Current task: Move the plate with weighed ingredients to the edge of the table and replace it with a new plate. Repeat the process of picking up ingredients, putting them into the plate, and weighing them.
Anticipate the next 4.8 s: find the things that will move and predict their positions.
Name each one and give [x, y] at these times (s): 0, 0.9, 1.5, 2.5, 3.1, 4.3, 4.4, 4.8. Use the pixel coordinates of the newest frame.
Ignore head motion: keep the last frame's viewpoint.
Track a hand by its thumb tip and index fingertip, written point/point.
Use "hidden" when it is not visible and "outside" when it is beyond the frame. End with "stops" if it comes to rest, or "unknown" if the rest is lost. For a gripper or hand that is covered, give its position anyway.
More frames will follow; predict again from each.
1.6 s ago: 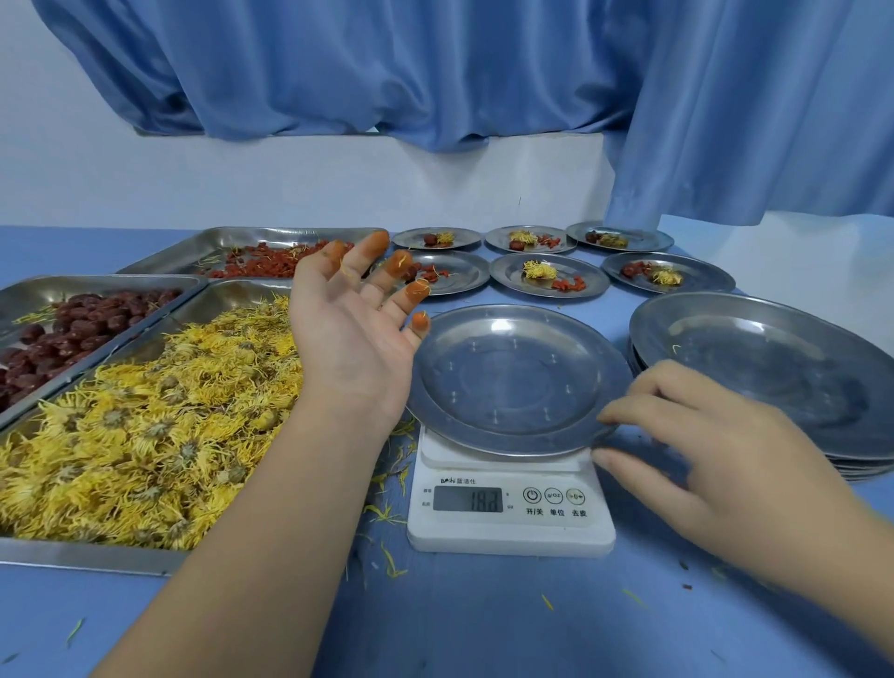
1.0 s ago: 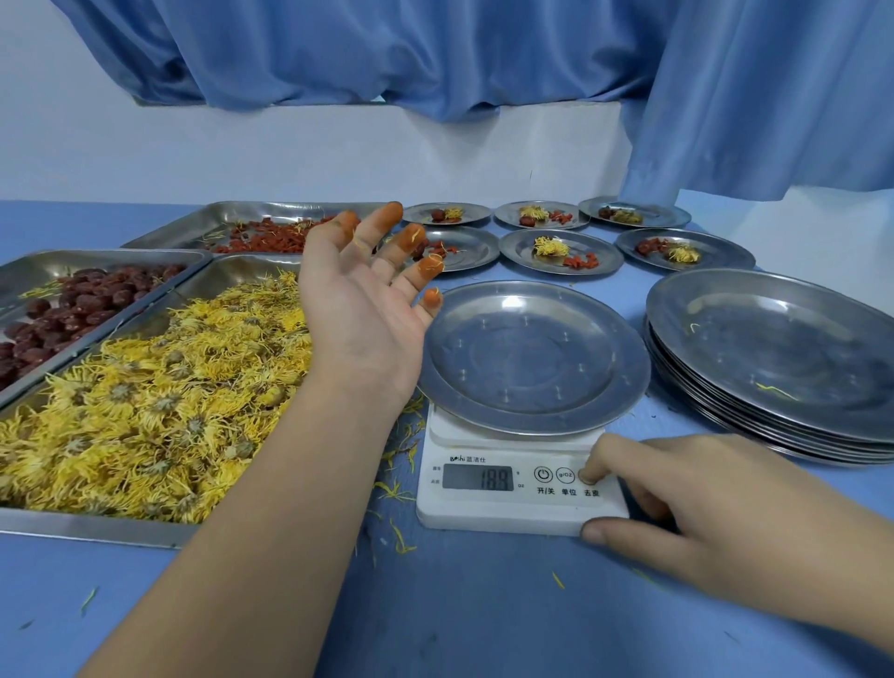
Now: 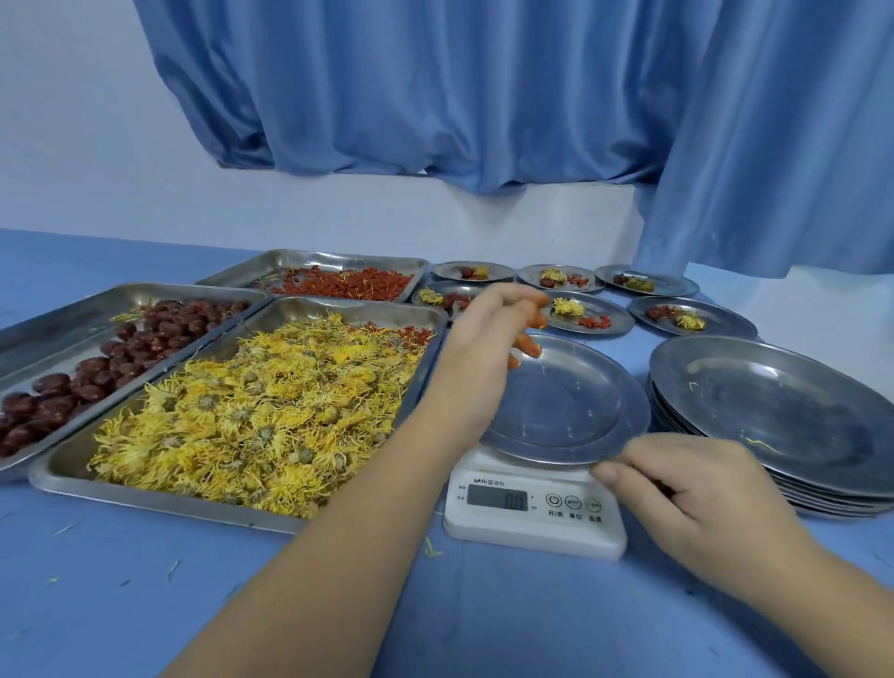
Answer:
dried yellow chrysanthemum flower: hidden hidden [357, 336] [459, 315] [509, 395] [501, 394] stops
left hand: [530, 305]/[550, 301] [339, 341]/[367, 327] [350, 343]/[363, 320] [464, 315]/[473, 298] [539, 357]/[547, 362] [128, 359]/[180, 363] [123, 358]/[174, 367] [126, 376]/[140, 367]
right hand: [602, 456]/[654, 499] [564, 440]/[624, 488] [569, 434]/[628, 480] [587, 413]/[663, 465] [581, 424]/[657, 474] [360, 433]/[366, 441] [359, 435]/[367, 450] [372, 431]/[384, 461]

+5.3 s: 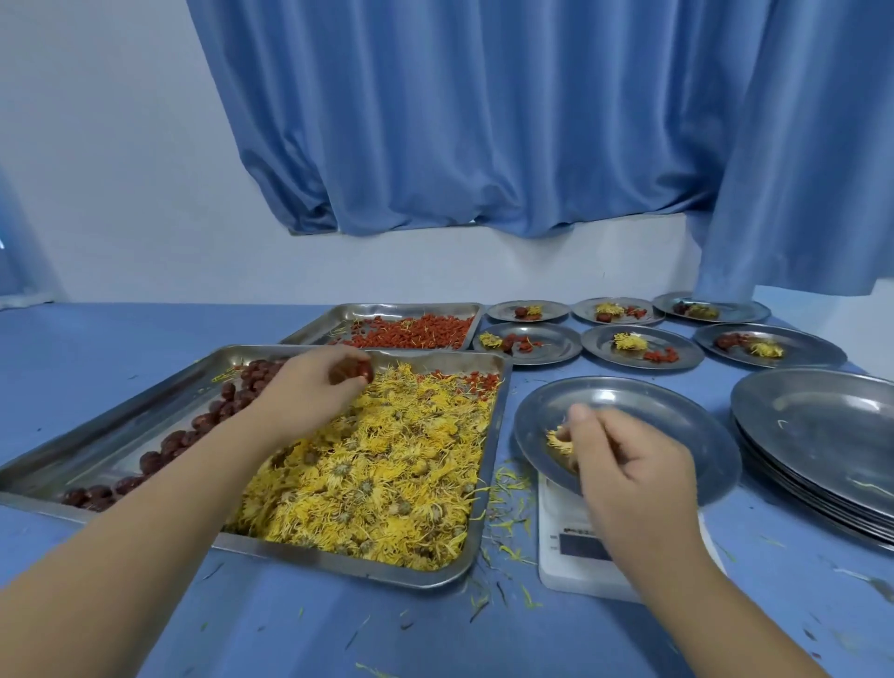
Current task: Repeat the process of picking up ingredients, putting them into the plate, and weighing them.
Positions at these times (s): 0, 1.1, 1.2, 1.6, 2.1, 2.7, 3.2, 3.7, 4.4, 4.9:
dried red date: [360, 372] [600, 458] stops
pinch of red goji berries: hidden hidden hidden hidden hidden hidden [441, 327] [435, 323] [618, 352] [635, 398]
left hand: [367, 378]/[376, 359] [522, 391]/[532, 382] [496, 365]/[505, 358] [409, 314]/[419, 312] [446, 348]/[460, 358] [437, 349]/[453, 355] [429, 335]/[442, 333] [428, 329]/[440, 322] [607, 356]/[621, 338] [637, 403]/[654, 387]
right hand: [575, 411]/[578, 465] [638, 325]/[622, 342] [612, 302]/[604, 309] [587, 279]/[584, 281] [581, 296]/[570, 302] [578, 298]/[579, 320] [592, 287]/[590, 308] [594, 285]/[591, 306] [725, 177]/[714, 211] [718, 428]/[715, 452]

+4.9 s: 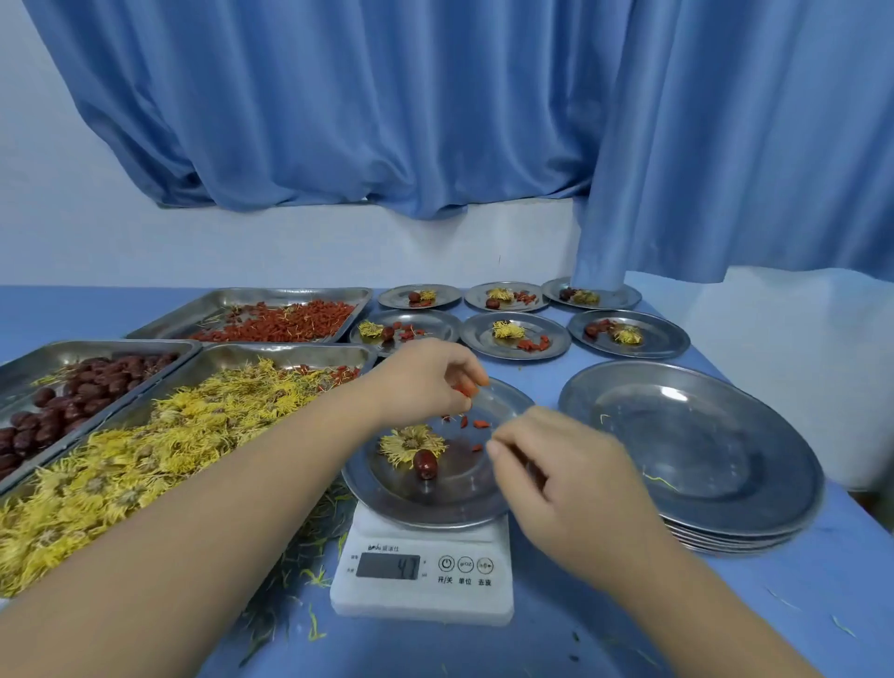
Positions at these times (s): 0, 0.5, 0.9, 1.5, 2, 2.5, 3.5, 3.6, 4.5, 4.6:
pinch of red goji berries: [467, 398] [471, 419] [469, 427] stops
left hand: [469, 403]/[486, 387] [467, 378]/[491, 361] [482, 377]/[486, 357] [461, 377]/[466, 356] [467, 395]/[466, 376] [476, 387]/[485, 379] [456, 382]/[468, 331] [464, 368]/[470, 334] [471, 347]/[490, 336] [468, 341]/[486, 334]
right hand: [496, 442]/[499, 464] [522, 429]/[520, 457] [536, 426]/[531, 453] [522, 440]/[518, 465] [514, 444]/[511, 466] [510, 446]/[511, 473] [515, 442]/[512, 464] [515, 442]/[512, 464] [469, 456]/[474, 424] [482, 452]/[492, 438]

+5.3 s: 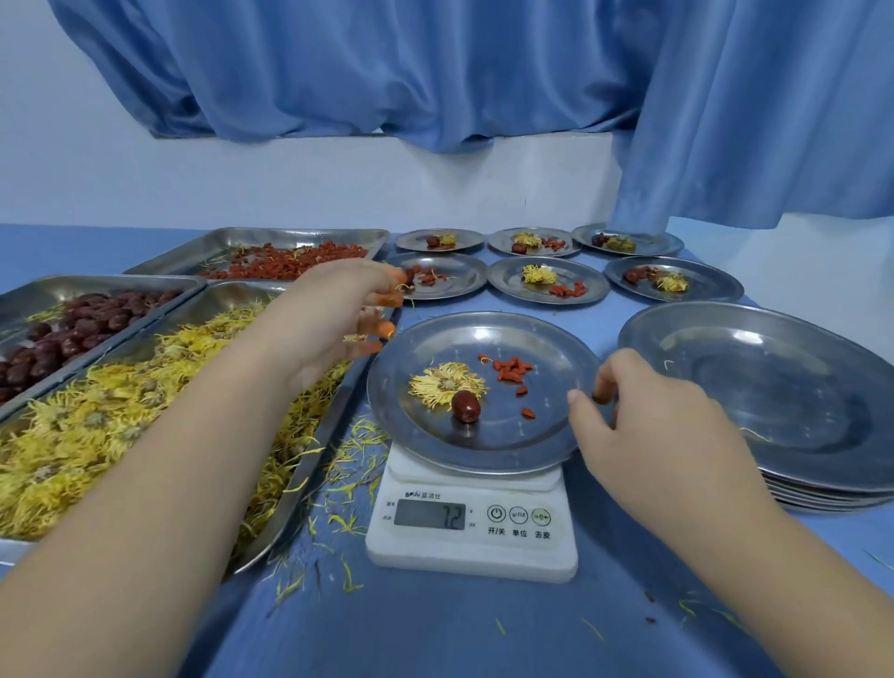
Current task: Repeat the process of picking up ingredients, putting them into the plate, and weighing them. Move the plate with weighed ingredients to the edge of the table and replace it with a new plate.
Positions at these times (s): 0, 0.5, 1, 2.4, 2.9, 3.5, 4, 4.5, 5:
round steel plate: [486, 391] [481, 372] [480, 222] hidden hidden [439, 230] stops
round steel plate: [768, 394] [768, 394] [768, 394] [768, 394] [768, 394] [768, 394] [768, 394] [767, 387] [783, 378]
left hand: [397, 279]/[412, 276] [380, 270]/[398, 266] [282, 132]/[315, 134] unknown
right hand: [569, 387]/[603, 403] [575, 379]/[584, 390] [564, 238]/[570, 232] unknown

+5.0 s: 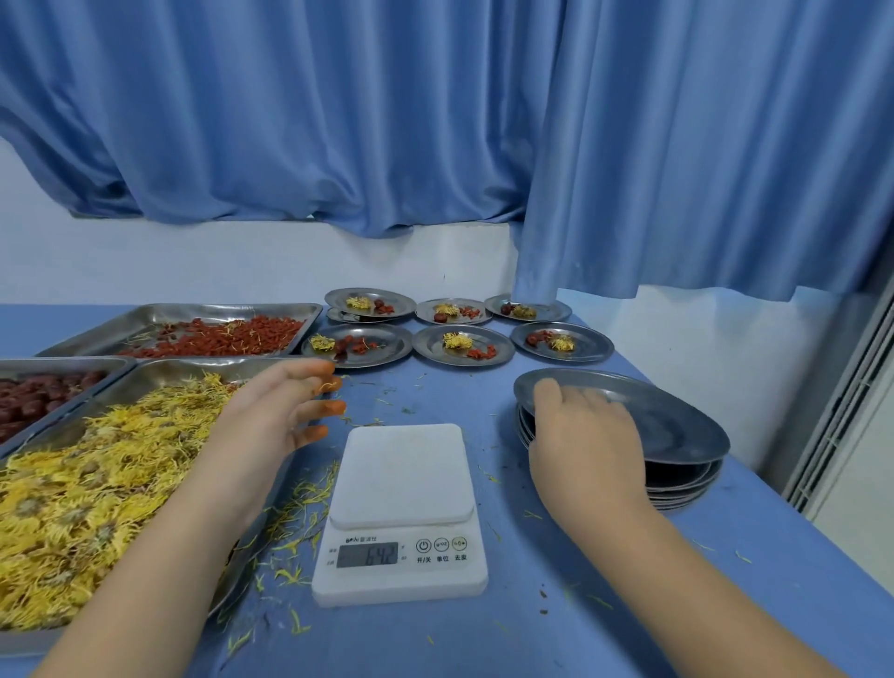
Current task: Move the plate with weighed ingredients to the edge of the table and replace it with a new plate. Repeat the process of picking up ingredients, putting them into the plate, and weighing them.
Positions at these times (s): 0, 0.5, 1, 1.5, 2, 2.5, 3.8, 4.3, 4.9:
round steel plate: [624, 415] [550, 384] [396, 445] [407, 450] stops
left hand: [312, 382]/[333, 366] [284, 388]/[305, 368] [231, 378]/[247, 358] [250, 381]/[266, 364] [257, 383]/[271, 367] [278, 393]/[295, 380] [336, 413]/[350, 396] [258, 377]/[275, 366] [224, 461]/[260, 428]
right hand: [554, 439]/[546, 414] [576, 436]/[554, 423] [473, 501]/[440, 511] [436, 521]/[451, 523] [443, 526]/[466, 520] [455, 595]/[453, 537] [445, 543]/[474, 545] [433, 479]/[477, 524] [436, 492]/[487, 527]

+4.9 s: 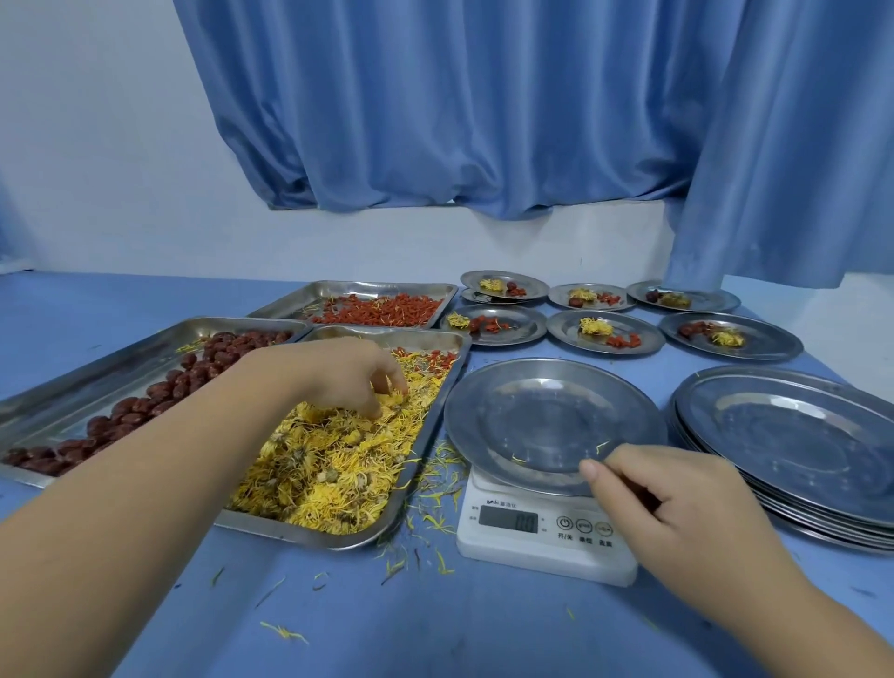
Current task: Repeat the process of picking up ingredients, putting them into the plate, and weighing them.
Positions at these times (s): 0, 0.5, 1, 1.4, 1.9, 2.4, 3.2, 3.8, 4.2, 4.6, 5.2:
pair of dried yellow chrysanthemums: hidden hidden hidden hidden [379, 353] [491, 351] [536, 431] stops
dried red date: hidden hidden hidden hidden hidden hidden hidden hidden hidden [201, 394] [361, 353]
left hand: [382, 413]/[410, 389] [385, 342]/[386, 347] [375, 357]/[391, 369] [376, 412]/[381, 383] [377, 356]/[360, 363] [492, 352]/[486, 365] [483, 313]/[500, 341] [232, 294]/[240, 311] [198, 388]/[241, 374] [195, 388]/[219, 395] [364, 335]/[388, 328]
right hand: [589, 469]/[645, 516] [585, 469]/[641, 517] [580, 478]/[637, 521] [579, 480]/[636, 523] [575, 482]/[642, 522] [596, 456]/[652, 506] [594, 459]/[640, 509] [448, 465]/[453, 476] [445, 458]/[450, 471] [446, 454]/[452, 474] [527, 406]/[519, 430]

